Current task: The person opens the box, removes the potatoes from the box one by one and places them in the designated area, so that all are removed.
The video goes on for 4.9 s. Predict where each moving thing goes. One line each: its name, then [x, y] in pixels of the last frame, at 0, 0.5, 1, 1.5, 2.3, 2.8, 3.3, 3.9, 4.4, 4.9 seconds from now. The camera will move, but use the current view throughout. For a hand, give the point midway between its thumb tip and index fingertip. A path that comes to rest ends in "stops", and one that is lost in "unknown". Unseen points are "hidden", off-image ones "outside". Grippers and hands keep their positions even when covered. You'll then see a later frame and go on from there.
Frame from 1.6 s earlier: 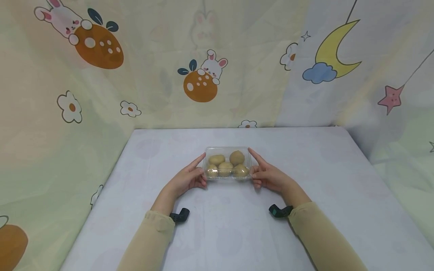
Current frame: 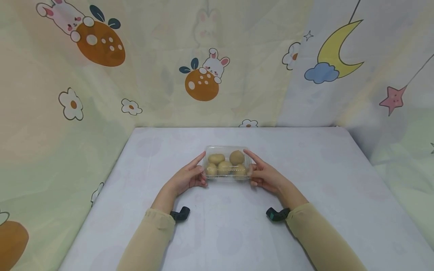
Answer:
right hand: [248, 163] [248, 162] [250, 158] [250, 155] [250, 143] [248, 136] [248, 131] [250, 128] [249, 132] [249, 137]

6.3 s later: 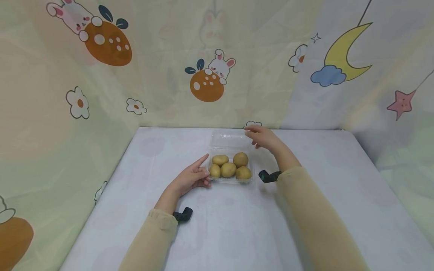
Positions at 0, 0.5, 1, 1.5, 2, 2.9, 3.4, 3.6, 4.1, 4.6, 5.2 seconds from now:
right hand: [246, 131] [227, 148] [226, 153] [224, 157] [227, 152] [224, 157] [221, 157] [220, 157] stops

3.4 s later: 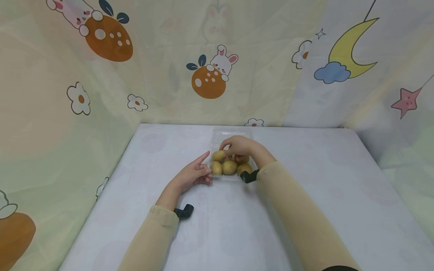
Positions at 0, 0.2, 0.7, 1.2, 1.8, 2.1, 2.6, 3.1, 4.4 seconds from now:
oblong yellow potato: [220, 155] [219, 155] [219, 156] [219, 155] [220, 154] [222, 152] [229, 149] [243, 147] [276, 156]
right hand: [223, 154] [221, 155] [220, 158] [219, 158] [220, 156] [222, 154] [229, 151] [243, 149] [278, 157]

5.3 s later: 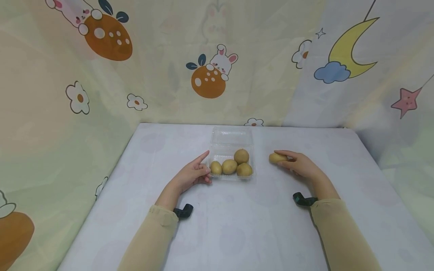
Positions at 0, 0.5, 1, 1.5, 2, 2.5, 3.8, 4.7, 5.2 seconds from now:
right hand: [279, 159] [279, 160] [279, 160] [280, 159] [280, 159] [280, 158] [273, 147] [237, 150] [224, 157]

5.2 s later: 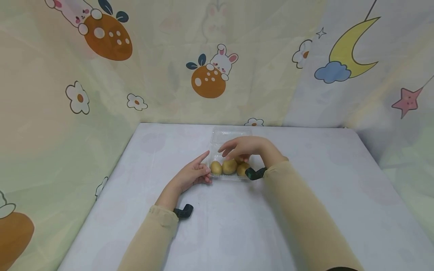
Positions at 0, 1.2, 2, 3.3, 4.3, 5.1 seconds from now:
right hand: [224, 157] [217, 166] [216, 167] [218, 166] [217, 168] [222, 161]

